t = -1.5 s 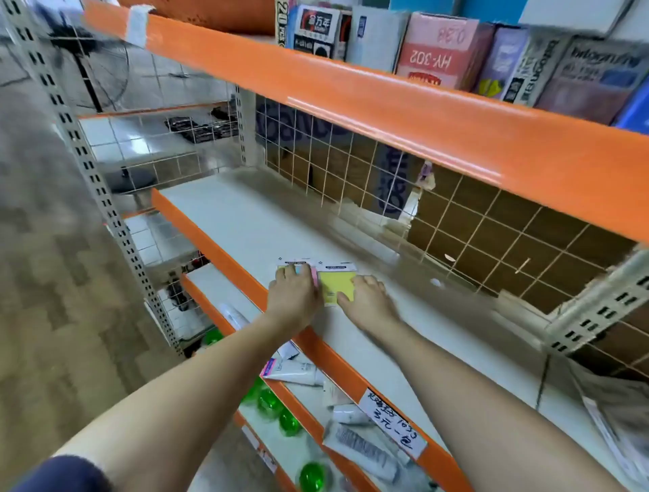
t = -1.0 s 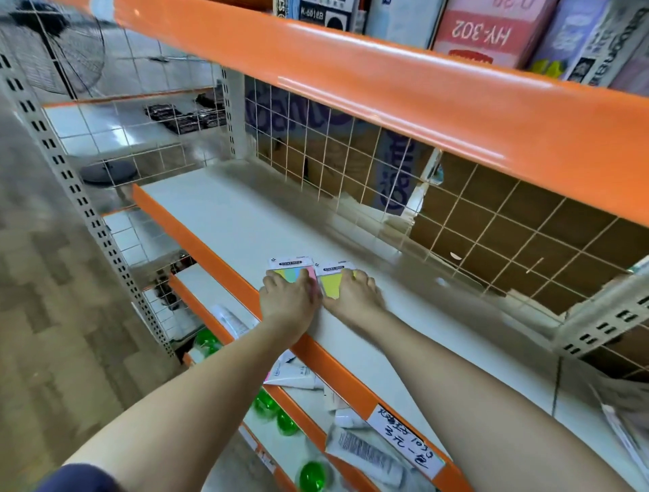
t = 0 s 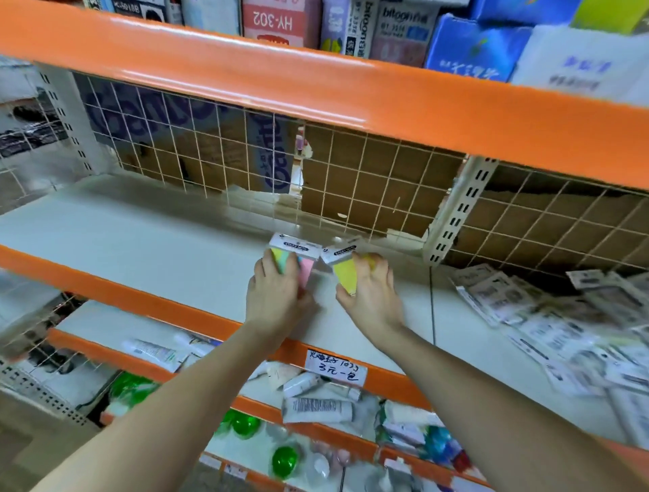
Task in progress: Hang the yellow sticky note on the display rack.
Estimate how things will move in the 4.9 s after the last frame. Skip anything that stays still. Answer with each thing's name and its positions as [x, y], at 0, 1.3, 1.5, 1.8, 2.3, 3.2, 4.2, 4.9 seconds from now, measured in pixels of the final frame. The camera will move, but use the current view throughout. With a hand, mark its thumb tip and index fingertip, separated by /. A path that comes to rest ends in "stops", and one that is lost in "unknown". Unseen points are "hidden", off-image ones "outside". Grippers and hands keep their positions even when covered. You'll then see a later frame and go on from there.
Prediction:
multicolor striped sticky note pack: [291, 262] outside outside outside outside hidden hidden outside
yellow sticky note pack: [347, 268] outside outside outside hidden hidden hidden outside
left hand: [307, 291]/[288, 258] outside outside outside outside unknown
right hand: [339, 286]/[355, 254] outside outside outside unknown

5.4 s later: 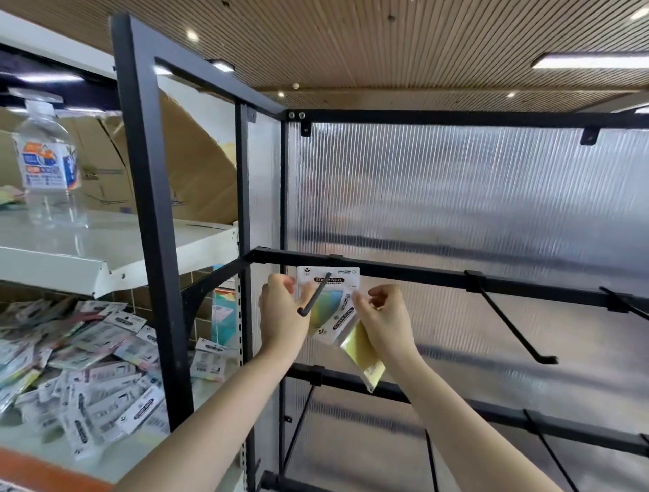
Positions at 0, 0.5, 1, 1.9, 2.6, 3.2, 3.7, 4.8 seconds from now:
yellow sticky note pack: [356, 340] [413, 409] outside [543, 425] [515, 382] [476, 331] [461, 327] hidden
left hand: [310, 280]/[293, 280] [386, 372]/[383, 399] [456, 436]/[448, 471] [521, 344]/[504, 386] [512, 332]/[487, 336] [460, 308]/[453, 323] [424, 354]/[421, 362] outside
right hand: [354, 290]/[368, 292] [418, 344]/[410, 367] [498, 425]/[504, 467] [559, 347]/[566, 379] [547, 339]/[531, 342] [499, 316]/[489, 322] [473, 382]/[471, 381] outside

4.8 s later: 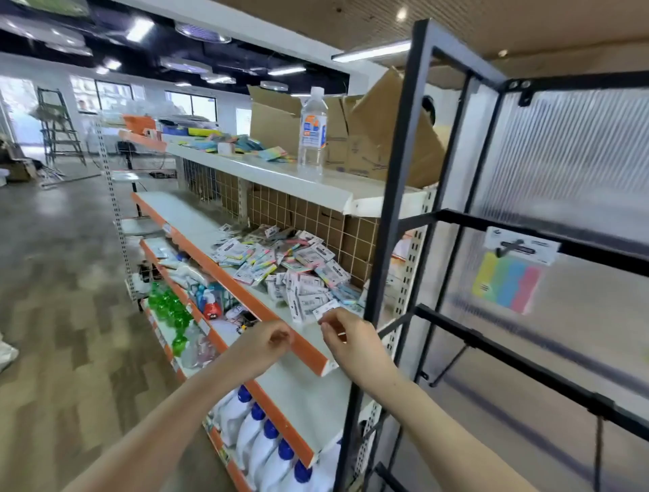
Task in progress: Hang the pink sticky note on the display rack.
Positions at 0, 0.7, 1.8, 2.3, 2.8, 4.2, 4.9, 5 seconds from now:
pink sticky note pack: hidden hidden [292, 268] [294, 270] [294, 254] [306, 281] [337, 348] [352, 363]
pink sticky note pack: hidden hidden [310, 289] [308, 299] [305, 290] [327, 315] [393, 425] [414, 447]
left hand: [293, 338]/[296, 344] [255, 314]/[259, 317] [297, 278]/[300, 264] [293, 284]/[297, 272] [288, 253]/[293, 252] [310, 273]/[315, 277] [336, 334]/[355, 347] [359, 340]/[367, 360]
right hand: [323, 322]/[321, 325] [291, 302]/[293, 301] [300, 296]/[321, 284] [304, 290]/[318, 289] [309, 283]/[310, 294] [343, 303]/[341, 305] [437, 401]/[416, 404] [462, 425]/[442, 423]

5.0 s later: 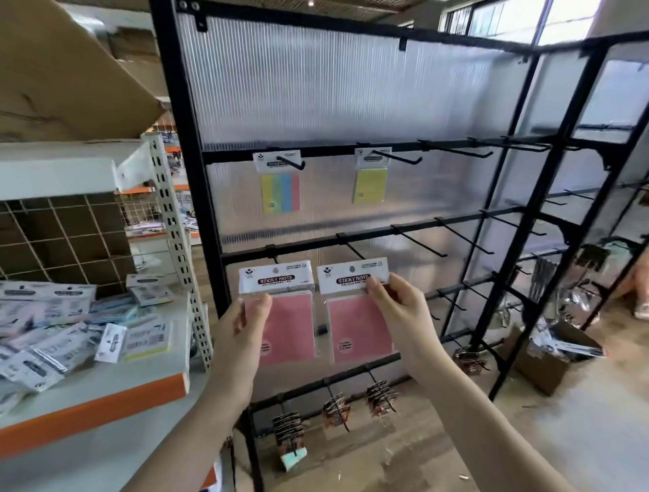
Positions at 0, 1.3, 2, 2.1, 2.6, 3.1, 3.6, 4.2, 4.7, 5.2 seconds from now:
pink sticky note pack: [281, 315] [455, 212] [493, 203] [498, 203] [516, 198] [506, 181] [494, 180] [495, 179] [495, 181] [491, 176]
pink sticky note pack: [358, 313] [483, 224] [501, 209] [506, 206] [514, 199] [505, 181] [492, 180] [494, 180] [494, 181] [490, 176]
left hand: [278, 292]/[274, 308] [454, 193]/[459, 198] [502, 182]/[487, 186] [507, 179]/[488, 189] [512, 169]/[510, 173] [498, 148]/[501, 153] [488, 150]/[492, 155] [492, 148]/[493, 153] [486, 147]/[489, 153] [482, 148]/[485, 152]
right hand: [368, 276]/[359, 287] [498, 200]/[486, 211] [510, 184]/[503, 194] [512, 183]/[508, 192] [515, 175]/[517, 167] [511, 148]/[500, 160] [492, 153]/[489, 162] [491, 154]/[489, 160] [492, 152]/[491, 156] [491, 154]/[497, 140]

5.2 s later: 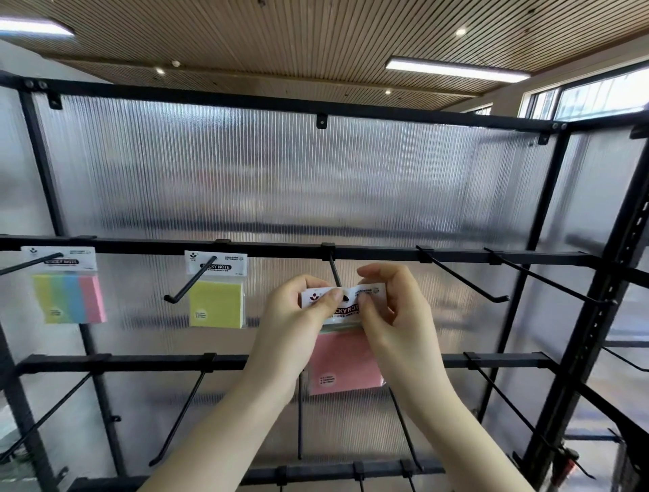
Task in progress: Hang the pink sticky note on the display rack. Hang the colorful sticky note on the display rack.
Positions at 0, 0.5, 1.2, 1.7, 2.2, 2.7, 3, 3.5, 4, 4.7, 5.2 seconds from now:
pink sticky note pack: [345, 342] [339, 335] [330, 296] [330, 291] stops
pink sticky note pack: [345, 342] [339, 335] [330, 296] [330, 291] stops
left hand: [341, 284]/[340, 293] [336, 283]/[335, 289] [312, 273]/[308, 277] [301, 299]/[298, 302] [277, 377]/[283, 378] outside outside outside outside outside outside
right hand: [359, 296]/[353, 276] [353, 294]/[358, 279] [337, 276]/[343, 278] [331, 316]/[341, 315] [310, 364]/[308, 362] [130, 439]/[129, 432] outside outside outside outside outside

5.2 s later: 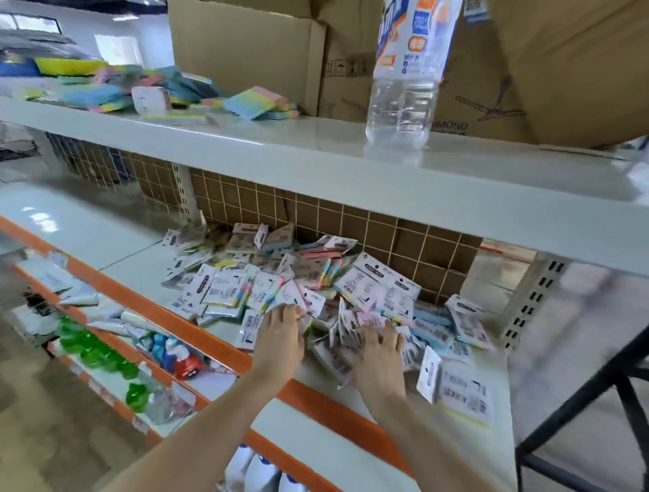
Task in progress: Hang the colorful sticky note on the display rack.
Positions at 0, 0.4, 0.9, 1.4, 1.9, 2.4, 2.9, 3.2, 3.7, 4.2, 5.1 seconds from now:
multicolor striped sticky note pack: [290, 300] [291, 304] [288, 307] [286, 295] [318, 310] [339, 322] [409, 356] [541, 427] outside hidden outside
pink sticky note pack: hidden [382, 339] [389, 343] [387, 351] [380, 342] [361, 368] [442, 412] outside hidden hidden hidden
left hand: [295, 328]/[294, 307] [300, 322]/[287, 314] [293, 325]/[289, 319] [276, 282]/[277, 304] [290, 308]/[294, 304] [317, 332]/[312, 325] [388, 377]/[399, 368] [542, 427]/[512, 426] unknown
right hand: [349, 348]/[358, 323] [360, 357]/[370, 325] [371, 354]/[381, 341] [381, 352]/[382, 347] [414, 325]/[414, 342] [389, 323]/[388, 348] [465, 339]/[479, 387] [642, 426]/outside unknown

